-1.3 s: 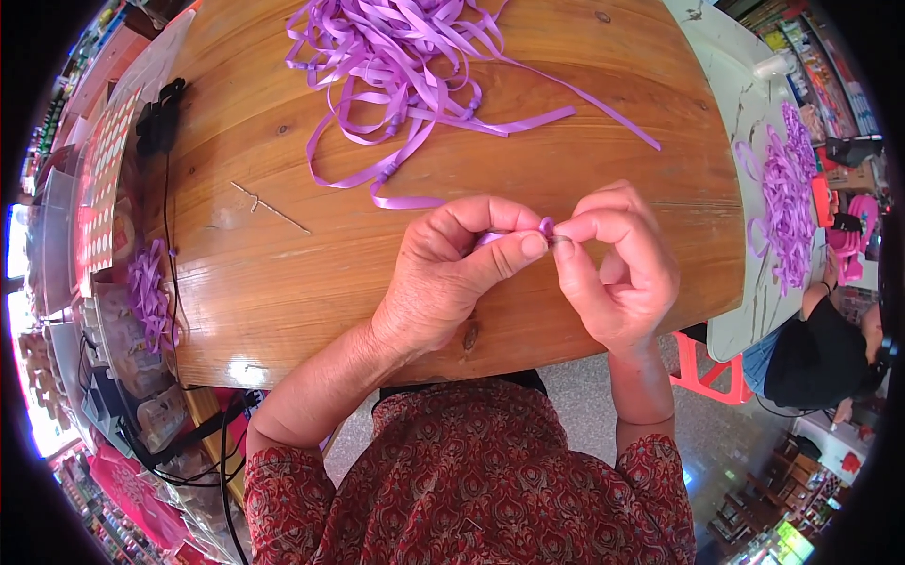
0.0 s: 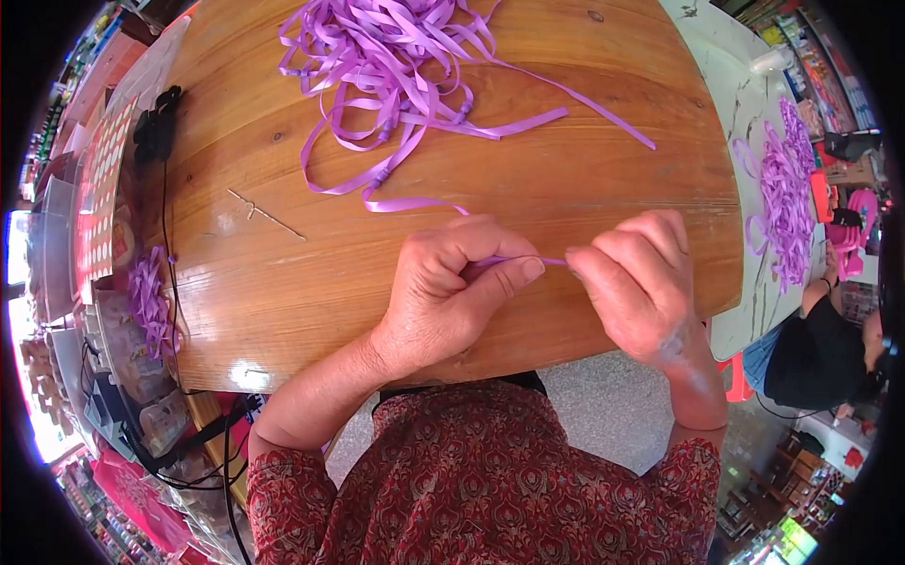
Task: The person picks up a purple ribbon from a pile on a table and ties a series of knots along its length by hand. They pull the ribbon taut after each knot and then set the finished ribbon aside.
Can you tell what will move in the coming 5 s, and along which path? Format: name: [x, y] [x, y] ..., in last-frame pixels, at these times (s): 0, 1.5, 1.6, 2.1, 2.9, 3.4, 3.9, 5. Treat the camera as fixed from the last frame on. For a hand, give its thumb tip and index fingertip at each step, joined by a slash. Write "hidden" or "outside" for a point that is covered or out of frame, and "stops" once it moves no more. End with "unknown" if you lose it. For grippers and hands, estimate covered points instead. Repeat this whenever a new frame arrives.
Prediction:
purple ribbon with beads: [488, 261] [545, 302] [509, 260] [528, 236] [479, 207] [462, 207] [456, 206] [389, 211]
left hand: [531, 267]/[530, 267] [129, 247]/[148, 236] [201, 185]/[204, 149] [485, 232]/[497, 241] [518, 216]/[517, 212] [510, 207]/[509, 208] [510, 209]/[510, 200] [529, 218]/[532, 214]
right hand: [588, 270]/[587, 256] [623, 309]/[627, 284] [642, 307]/[647, 285] [607, 255]/[615, 227] [571, 213]/[573, 190] [575, 231]/[572, 222] [548, 276]/[537, 263] [536, 242]/[529, 197]

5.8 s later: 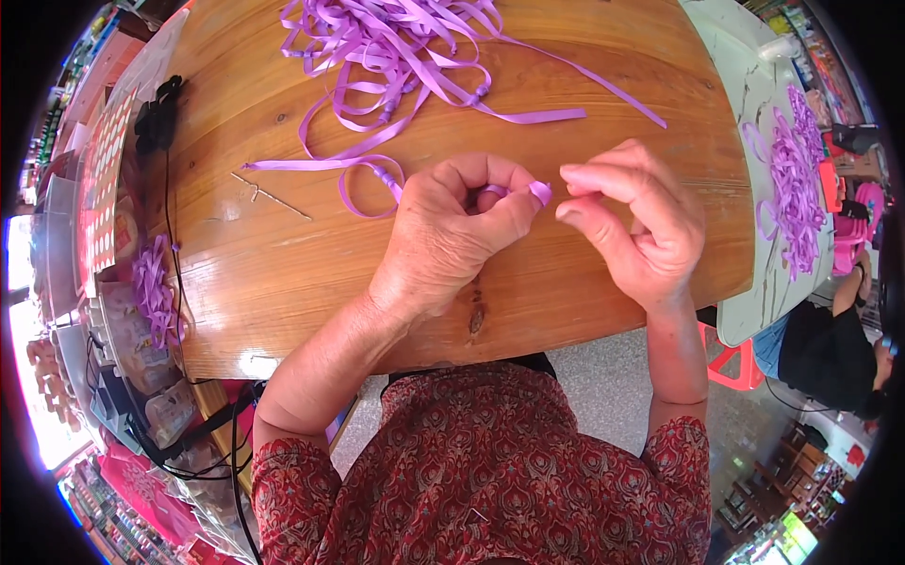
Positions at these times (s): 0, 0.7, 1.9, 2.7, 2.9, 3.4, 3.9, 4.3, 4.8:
left hand: [535, 200]/[530, 192] [535, 184]/[535, 183] [529, 198]/[533, 183] [539, 216]/[548, 203] [536, 209]/[550, 197] [555, 220]/[554, 205] [540, 206]/[542, 204] [546, 210]/[544, 216] [534, 199]/[528, 204]
right hand: [563, 206]/[575, 166] [584, 188]/[584, 163] [579, 210]/[575, 202] [565, 210]/[570, 196] [573, 206]/[579, 200] [581, 198]/[589, 193] [601, 191]/[606, 139] [563, 225]/[571, 191] [586, 226]/[601, 172]

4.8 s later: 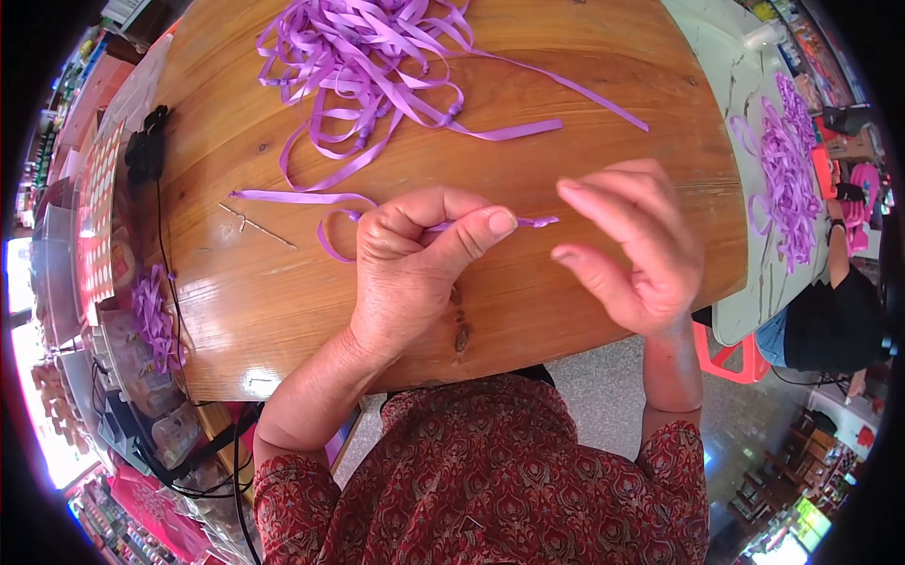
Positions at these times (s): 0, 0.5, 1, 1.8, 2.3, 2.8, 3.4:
purple ribbon with beads: [355, 216] [348, 213] [363, 227] [450, 234] [456, 259] [456, 181] [433, 190]
left hand: [506, 221]/[501, 227] [500, 219]/[493, 226] [521, 221]/[518, 226] [439, 253]/[444, 237] [439, 269]/[436, 261] [225, 240]/[223, 240] [180, 256]/[186, 248]
right hand: [561, 245]/[571, 191] [549, 231]/[552, 223] [542, 236]/[548, 208] [579, 221]/[585, 140] [520, 248]/[509, 237] [791, 189]/[784, 179] [804, 201]/[797, 188]

